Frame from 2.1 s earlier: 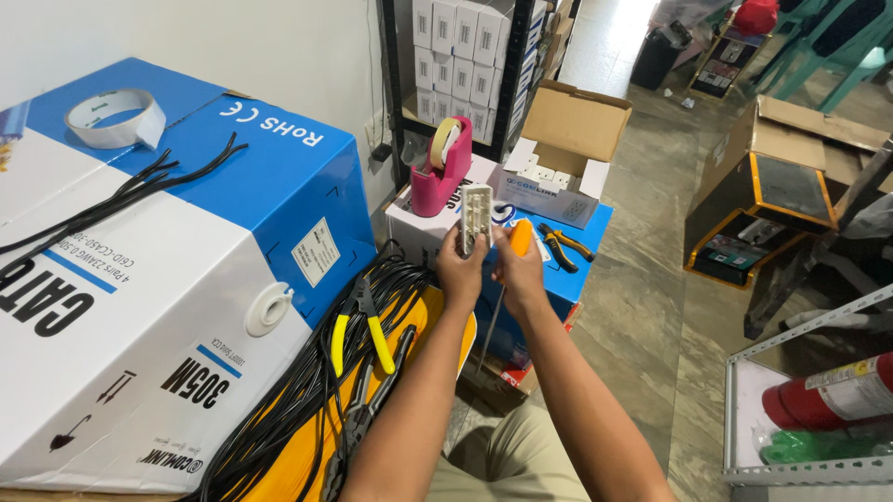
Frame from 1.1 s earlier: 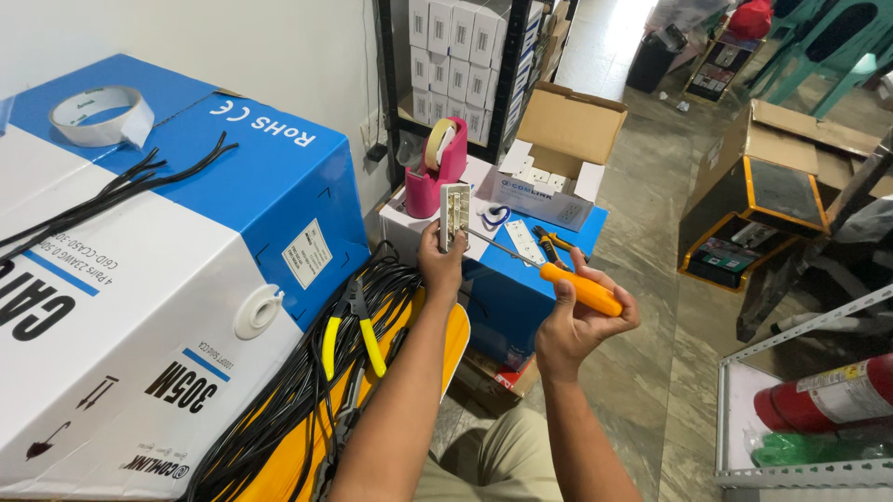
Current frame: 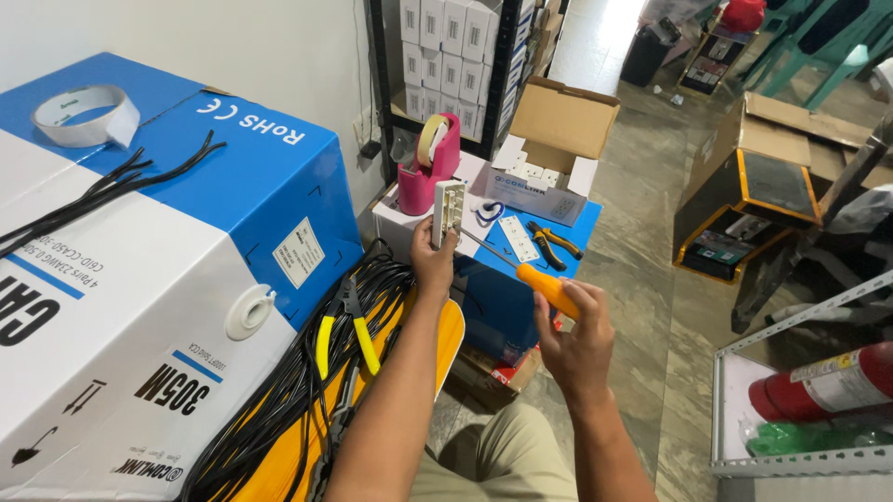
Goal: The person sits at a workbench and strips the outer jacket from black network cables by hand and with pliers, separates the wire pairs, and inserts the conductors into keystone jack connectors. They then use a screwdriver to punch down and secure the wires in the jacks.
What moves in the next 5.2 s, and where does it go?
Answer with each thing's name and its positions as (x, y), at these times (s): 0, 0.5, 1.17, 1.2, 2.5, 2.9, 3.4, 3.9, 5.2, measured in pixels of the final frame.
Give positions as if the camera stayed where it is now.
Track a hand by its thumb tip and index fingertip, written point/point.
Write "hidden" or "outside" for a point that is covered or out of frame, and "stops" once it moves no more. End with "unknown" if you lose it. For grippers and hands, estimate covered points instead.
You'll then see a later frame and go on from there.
orange-handled screwdriver: (534, 280) (524, 287) (521, 290) (521, 290) (527, 287) (511, 284) (502, 283) (515, 284) (529, 287)
right hand: (536, 297)/(569, 284) (528, 303)/(560, 298) (535, 311)/(562, 301) (533, 314)/(561, 300) (542, 314)/(569, 296) (521, 313)/(545, 296) (514, 305)/(537, 308) (534, 304)/(556, 288) (539, 311)/(570, 302)

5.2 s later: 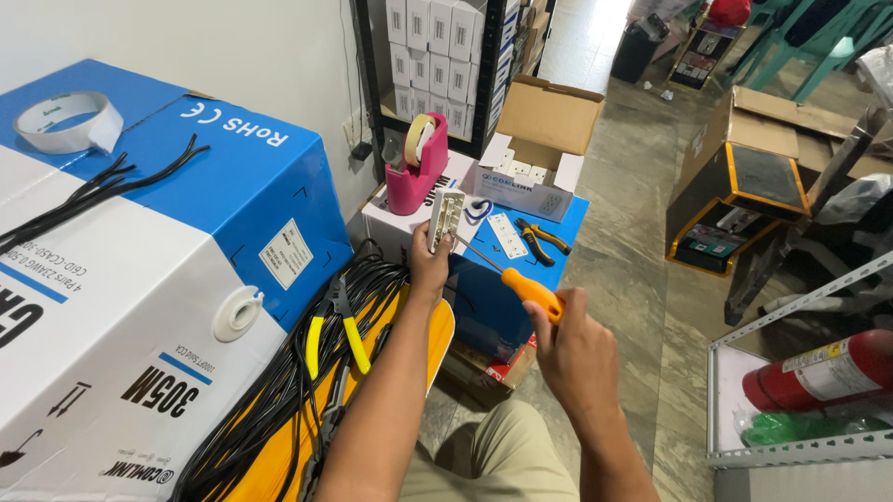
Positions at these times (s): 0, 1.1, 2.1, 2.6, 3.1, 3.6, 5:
white electrical socket body: (445, 219) (448, 218) (480, 219) (482, 214) (488, 209) (492, 214) (495, 225)
orange-handled screwdriver: (518, 283) (518, 281) (510, 247) (506, 239) (507, 243) (501, 249) (500, 264)
left hand: (449, 237)/(441, 223) (450, 238)/(442, 224) (466, 235)/(450, 226) (467, 238)/(453, 228) (470, 240)/(470, 236) (476, 246)/(474, 244) (477, 249)/(474, 243)
right hand: (527, 307)/(558, 297) (525, 308)/(557, 292) (485, 234)/(494, 239) (484, 223)/(490, 227) (484, 226)/(492, 217) (480, 243)/(482, 244) (482, 250)/(484, 246)

